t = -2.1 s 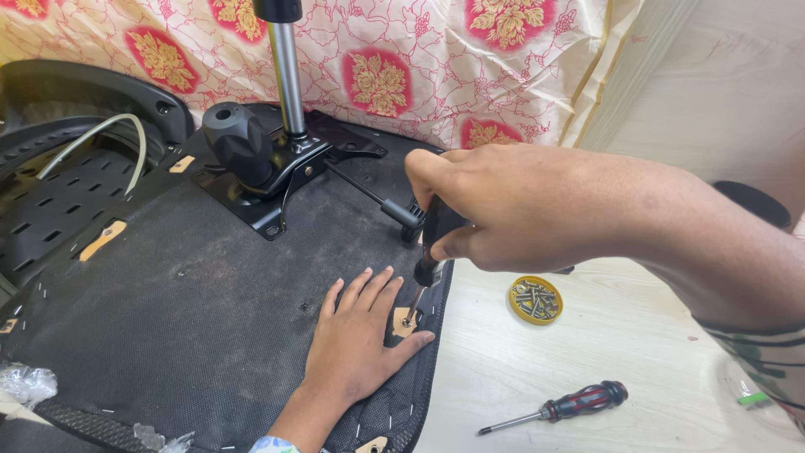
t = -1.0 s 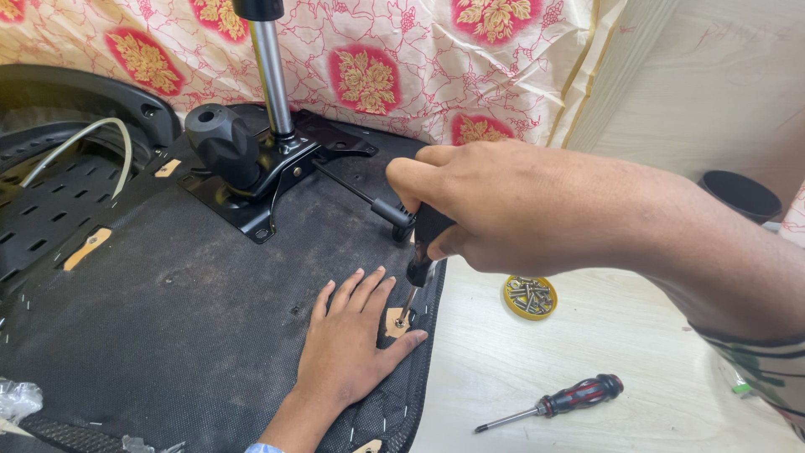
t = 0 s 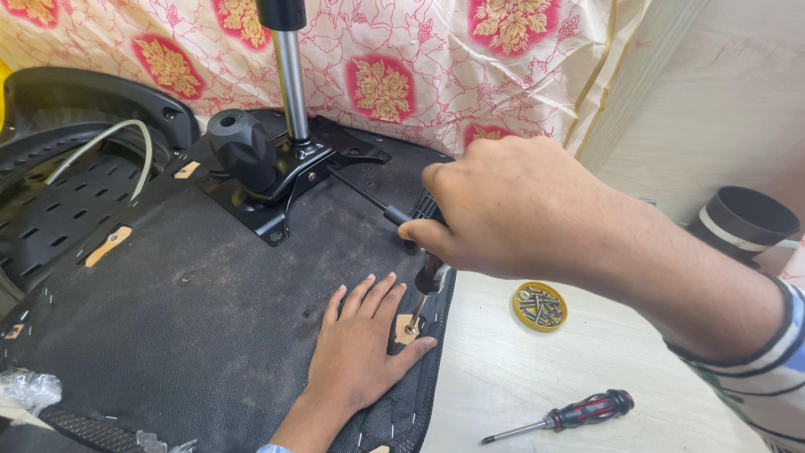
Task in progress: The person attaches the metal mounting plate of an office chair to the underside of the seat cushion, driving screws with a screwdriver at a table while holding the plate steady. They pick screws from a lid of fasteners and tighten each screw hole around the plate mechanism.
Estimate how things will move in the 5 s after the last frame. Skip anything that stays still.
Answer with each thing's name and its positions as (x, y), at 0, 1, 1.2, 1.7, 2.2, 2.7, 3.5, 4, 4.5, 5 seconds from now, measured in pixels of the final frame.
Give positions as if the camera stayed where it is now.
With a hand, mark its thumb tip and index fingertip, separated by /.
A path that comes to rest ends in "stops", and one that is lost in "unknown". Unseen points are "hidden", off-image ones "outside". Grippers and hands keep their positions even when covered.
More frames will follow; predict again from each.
black-handled screwdriver: (431, 264) (426, 263) (421, 265) (420, 254) (424, 256) (410, 254) (427, 252) (439, 257) (406, 257) (419, 257)
left hand: (433, 343)/(400, 284) (433, 342)/(399, 287) (431, 341)/(396, 285) (423, 332)/(398, 287) stops
right hand: (406, 231)/(460, 209) (402, 240)/(466, 207) (407, 258)/(423, 202) (425, 269)/(412, 225) (412, 243)/(457, 202) (405, 270)/(405, 216) (448, 261)/(431, 214) (446, 244)/(480, 209) (414, 267)/(401, 220) (424, 281)/(409, 201)

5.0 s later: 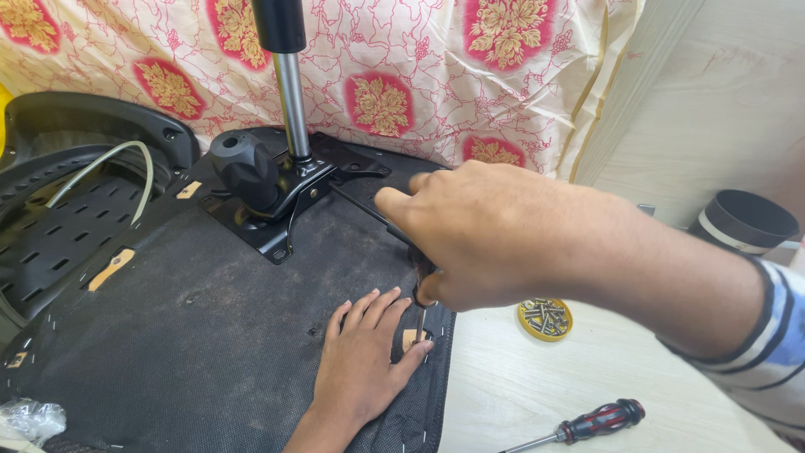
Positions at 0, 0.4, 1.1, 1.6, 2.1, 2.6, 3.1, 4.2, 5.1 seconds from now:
black-handled screwdriver: (424, 272) (432, 268) (454, 271) (441, 277) (445, 277) (451, 266) (482, 196) (480, 192) (473, 194)
left hand: (429, 345)/(404, 301) (428, 347)/(402, 301) (426, 342)/(402, 296) (446, 372)/(402, 296) (445, 371)/(400, 296) (447, 368)/(402, 296) (425, 297)/(416, 267) (447, 285)/(426, 269) (446, 285)/(423, 270)
right hand: (430, 296)/(412, 216) (446, 281)/(432, 218) (454, 291)/(444, 223) (452, 275)/(463, 235) (430, 290)/(426, 230) (446, 273)/(467, 226) (471, 195)/(492, 159) (491, 186)/(505, 153) (469, 171)/(521, 155)

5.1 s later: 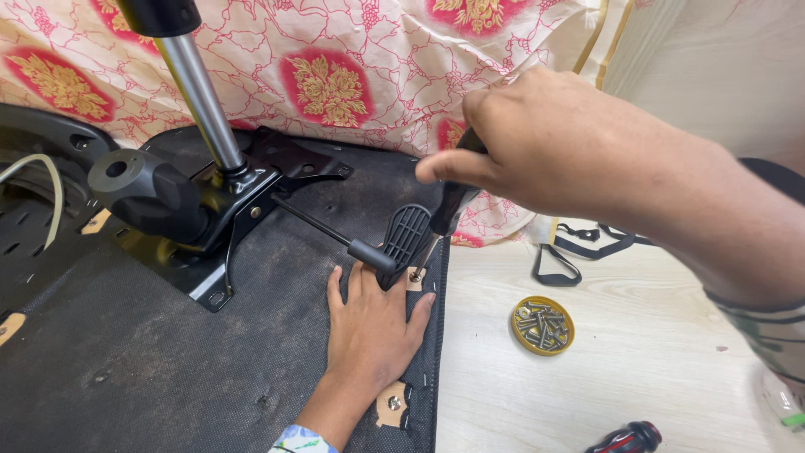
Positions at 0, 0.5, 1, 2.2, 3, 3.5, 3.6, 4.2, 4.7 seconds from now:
black-handled screwdriver: (452, 200) (444, 199) (444, 199) (439, 204) (440, 208) (454, 193) (469, 191) (548, 269) (525, 323)
left hand: (430, 297)/(404, 277) (430, 295)/(403, 274) (430, 296)/(405, 275) (427, 296)/(398, 280) (426, 296)/(404, 267) (425, 295)/(408, 259) (422, 297)/(408, 258) (456, 322)/(416, 264) (480, 346)/(469, 364)
right hand: (444, 175)/(506, 147) (428, 176)/(480, 144) (447, 191)/(459, 144) (442, 213)/(447, 164) (420, 226)/(410, 156) (425, 153)/(488, 135) (460, 149)/(512, 155) (612, 231)/(599, 252) (611, 275)/(568, 301)

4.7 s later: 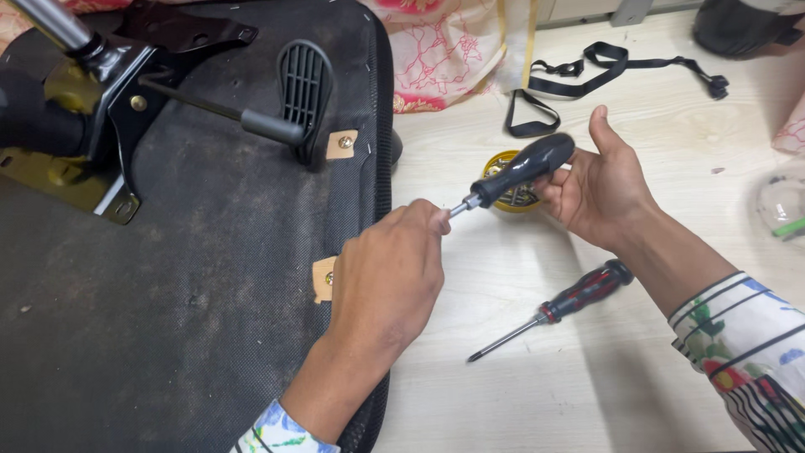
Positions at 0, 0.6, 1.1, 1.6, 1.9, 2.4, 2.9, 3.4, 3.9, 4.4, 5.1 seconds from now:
black-handled screwdriver: (497, 186) (440, 139) (437, 142) (394, 144) (323, 190) (307, 205) (315, 194) (325, 205) (320, 206) (322, 212) (327, 212)
silver screw: hidden hidden (499, 157) (392, 217) (357, 251) (358, 281) (365, 340) (368, 371) (356, 382) (361, 385) (365, 383)
left hand: (440, 215)/(436, 237) (384, 187)/(393, 207) (380, 188)/(391, 209) (335, 199)/(358, 214) (275, 251)/(297, 257) (289, 268)/(292, 269) (346, 298)/(292, 256) (319, 282)/(299, 267) (315, 284)/(294, 269) (311, 284)/(295, 272) (312, 283)/(301, 277)
right hand: (596, 116)/(548, 156) (509, 184)/(516, 172) (495, 164)/(500, 154) (397, 205)/(388, 188) (360, 240)/(352, 225) (358, 283)/(354, 268) (363, 355)/(365, 334) (368, 387)/(367, 370) (353, 398)/(358, 373) (376, 381)/(363, 383) (384, 383)/(367, 384)

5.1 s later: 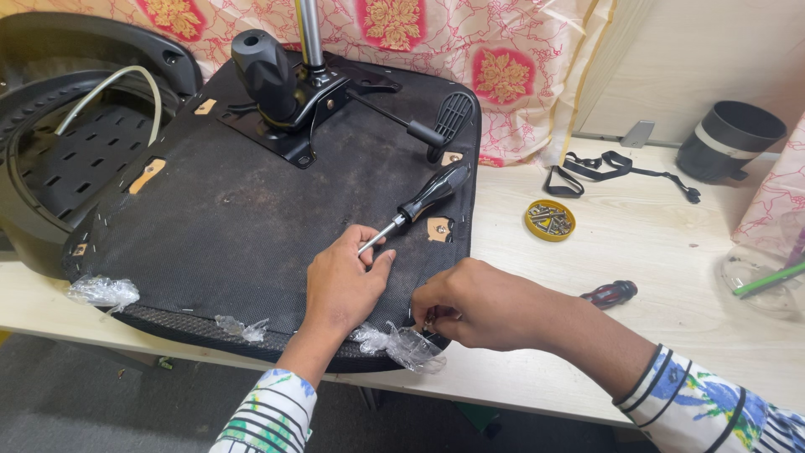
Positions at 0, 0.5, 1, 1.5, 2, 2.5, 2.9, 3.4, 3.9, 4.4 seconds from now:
black-handled screwdriver: (416, 205) (418, 209) (419, 207) (418, 207) (416, 209) (418, 208) (421, 210) (423, 211) (423, 211) (441, 213)
right hand: (443, 328)/(428, 328) (430, 336)/(422, 325) (437, 335)/(427, 330) (431, 333)/(418, 332) (426, 336)/(424, 324) (429, 338)/(443, 322) (431, 339)/(458, 325) (429, 334)/(433, 313) (418, 345)/(404, 324) (420, 239)/(416, 232)

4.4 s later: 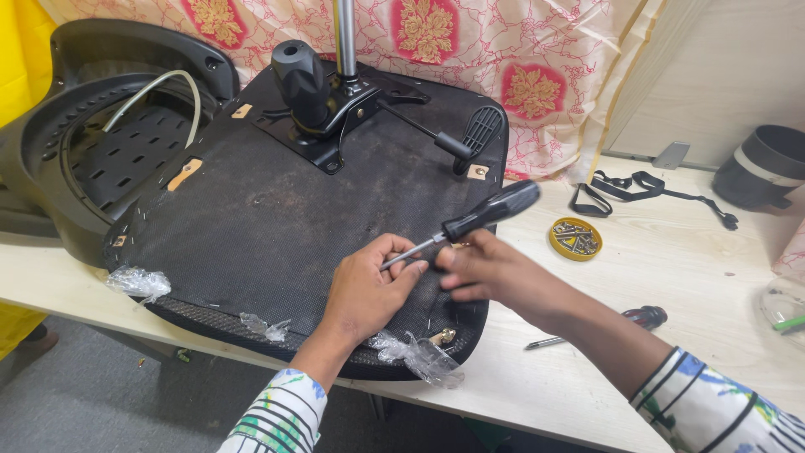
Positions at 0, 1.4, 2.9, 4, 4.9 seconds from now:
black-handled screwdriver: (463, 225) (497, 227) (473, 238) (500, 247) (506, 258)
left hand: (422, 268)/(415, 263) (457, 353)/(442, 328) (452, 351)/(433, 340) (455, 350)/(445, 331) (454, 351)/(444, 330)
right hand: (442, 250)/(437, 242) (478, 249)/(482, 207) (478, 217)/(478, 129) (516, 208)/(555, 179) (491, 257)/(494, 183)

